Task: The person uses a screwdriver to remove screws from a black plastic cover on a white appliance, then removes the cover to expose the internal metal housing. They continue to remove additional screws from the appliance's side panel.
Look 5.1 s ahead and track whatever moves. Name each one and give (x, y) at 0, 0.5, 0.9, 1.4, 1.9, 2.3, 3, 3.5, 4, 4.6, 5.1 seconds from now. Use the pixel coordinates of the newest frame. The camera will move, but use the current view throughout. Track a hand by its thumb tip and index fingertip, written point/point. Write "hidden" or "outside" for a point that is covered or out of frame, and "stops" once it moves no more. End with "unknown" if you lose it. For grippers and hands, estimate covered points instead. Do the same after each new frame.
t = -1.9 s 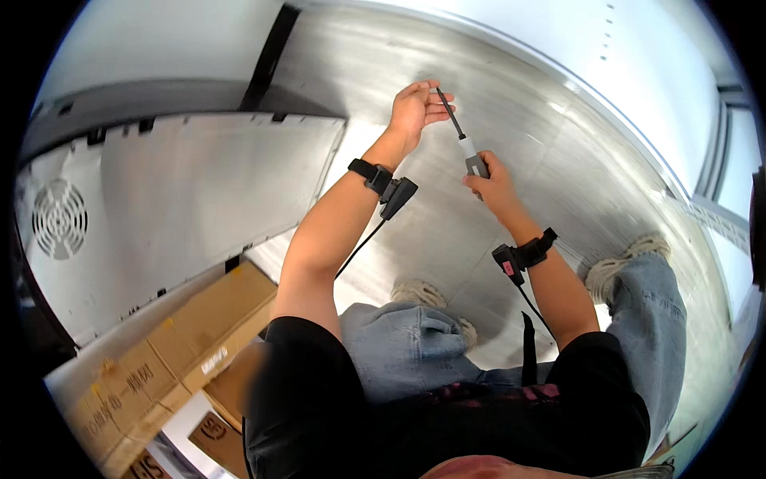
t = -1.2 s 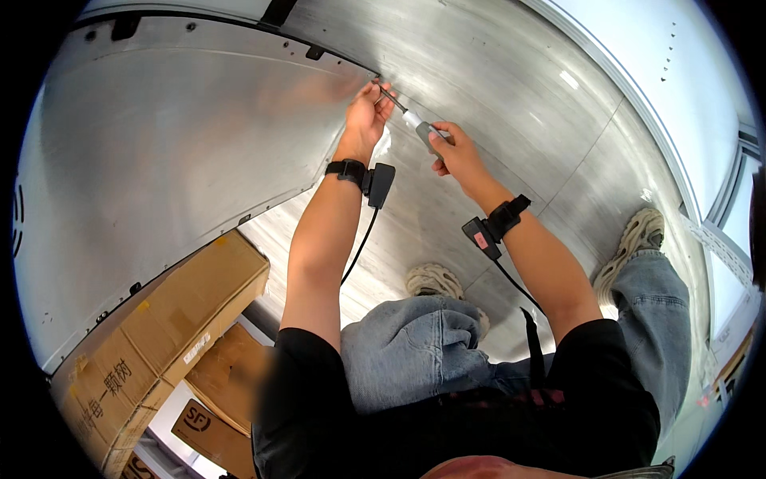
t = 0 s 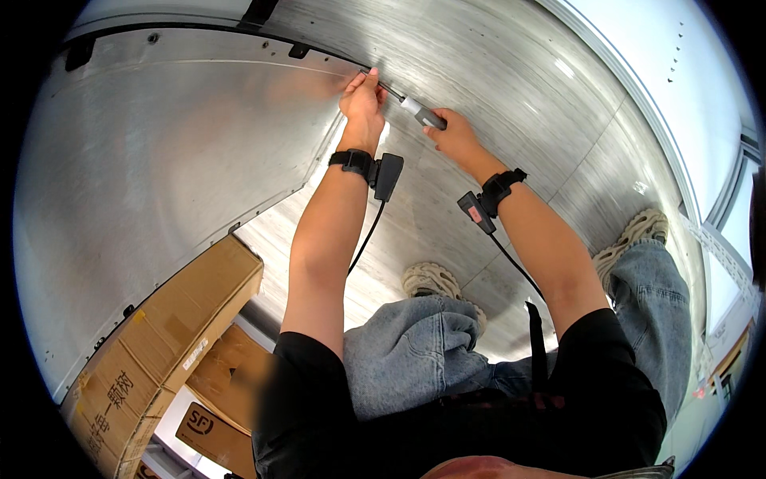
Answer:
left hand: (373, 70)/(366, 74) (367, 75)/(369, 74) (368, 75)/(370, 75) (370, 77)/(370, 76) (367, 77)/(371, 76) (368, 76)/(372, 76) (368, 78)/(369, 78) (369, 79)/(368, 77) (368, 78)/(370, 77) (361, 80)/(372, 77) (361, 81)/(372, 76)
right hand: (423, 128)/(430, 112) (423, 129)/(430, 113) (421, 133)/(429, 114) (421, 133)/(432, 111) (425, 134)/(431, 114) (424, 133)/(428, 118) (424, 140)/(426, 119) (426, 140)/(429, 121) (426, 143)/(428, 125) (424, 146)/(427, 128) (424, 144)/(432, 124)

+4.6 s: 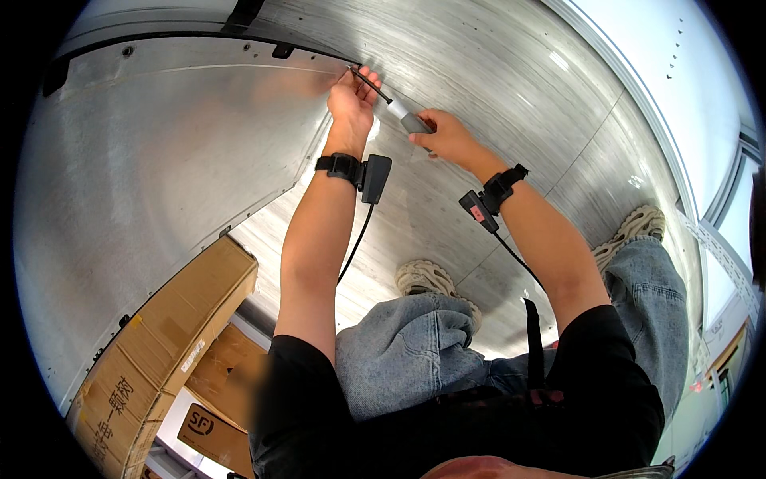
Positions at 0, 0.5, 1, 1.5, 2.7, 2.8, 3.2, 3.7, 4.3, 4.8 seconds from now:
gray-handled screwdriver: (396, 108) (397, 108) (400, 108) (400, 109) (582, 110) (592, 114) (618, 148) (614, 146) (558, 115) (423, 272)
small metal screw: (349, 67) (350, 67) (349, 69) (349, 68) (577, 26) (594, 32) (648, 69) (643, 59) hidden hidden
left hand: (347, 72)/(358, 69) (348, 73)/(359, 68) (347, 75)/(359, 68) (348, 74)/(359, 69) (577, 18)/(579, 23) (596, 23)/(595, 27) (647, 69)/(646, 68) (638, 67)/(641, 60) outside (154, 177)/(181, 121)
right hand: (411, 138)/(415, 120) (411, 136)/(420, 115) (415, 131)/(421, 116) (412, 132)/(421, 118) (586, 144)/(576, 130) (595, 145)/(586, 131) (614, 177)/(607, 158) (612, 174)/(602, 158) (565, 160)/(552, 138) (490, 325)/(465, 272)

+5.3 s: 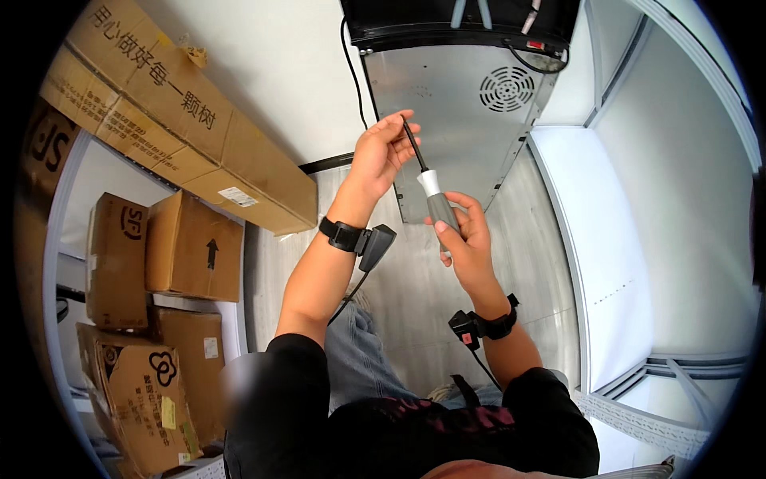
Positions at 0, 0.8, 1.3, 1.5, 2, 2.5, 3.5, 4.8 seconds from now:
gray-handled screwdriver: (429, 181) (408, 152) (407, 146) (407, 145) (406, 142) (404, 138) (385, 154) (384, 157)
left hand: (396, 117)/(411, 114) (386, 94)/(397, 95) (385, 91)/(396, 94) (386, 95)/(396, 95) (385, 98)/(396, 94) (383, 95)/(394, 93) (390, 98)/(389, 104) (385, 95)/(388, 102)
right hand: (438, 224)/(446, 197) (414, 190)/(420, 172) (428, 179)/(416, 168) (429, 180)/(415, 169) (430, 176)/(414, 165) (428, 167)/(416, 159) (370, 190)/(384, 183) (376, 193)/(376, 187)

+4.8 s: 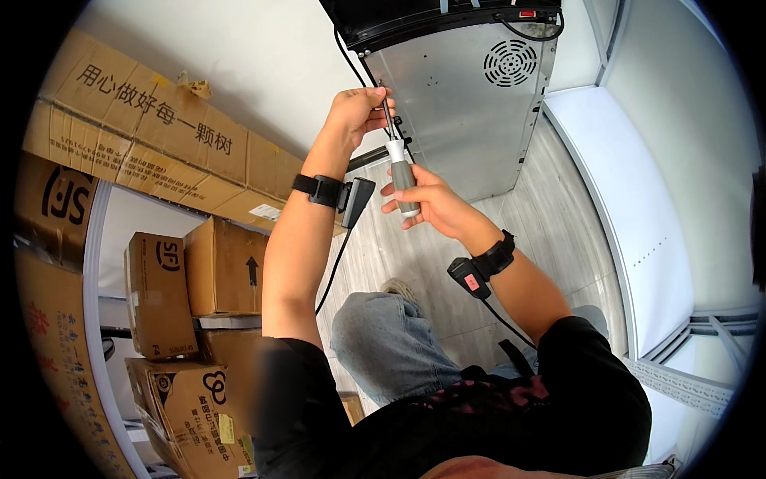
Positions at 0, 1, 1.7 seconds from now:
gray-handled screwdriver: (396, 150) (400, 156) (446, 173)
small metal screw: (381, 83) (381, 86) (426, 119)
left hand: (384, 88)/(389, 93) (384, 91)/(389, 94) (420, 114)/(429, 117)
right hand: (395, 188)/(395, 181) (403, 197)/(404, 185) (452, 196)/(448, 194)

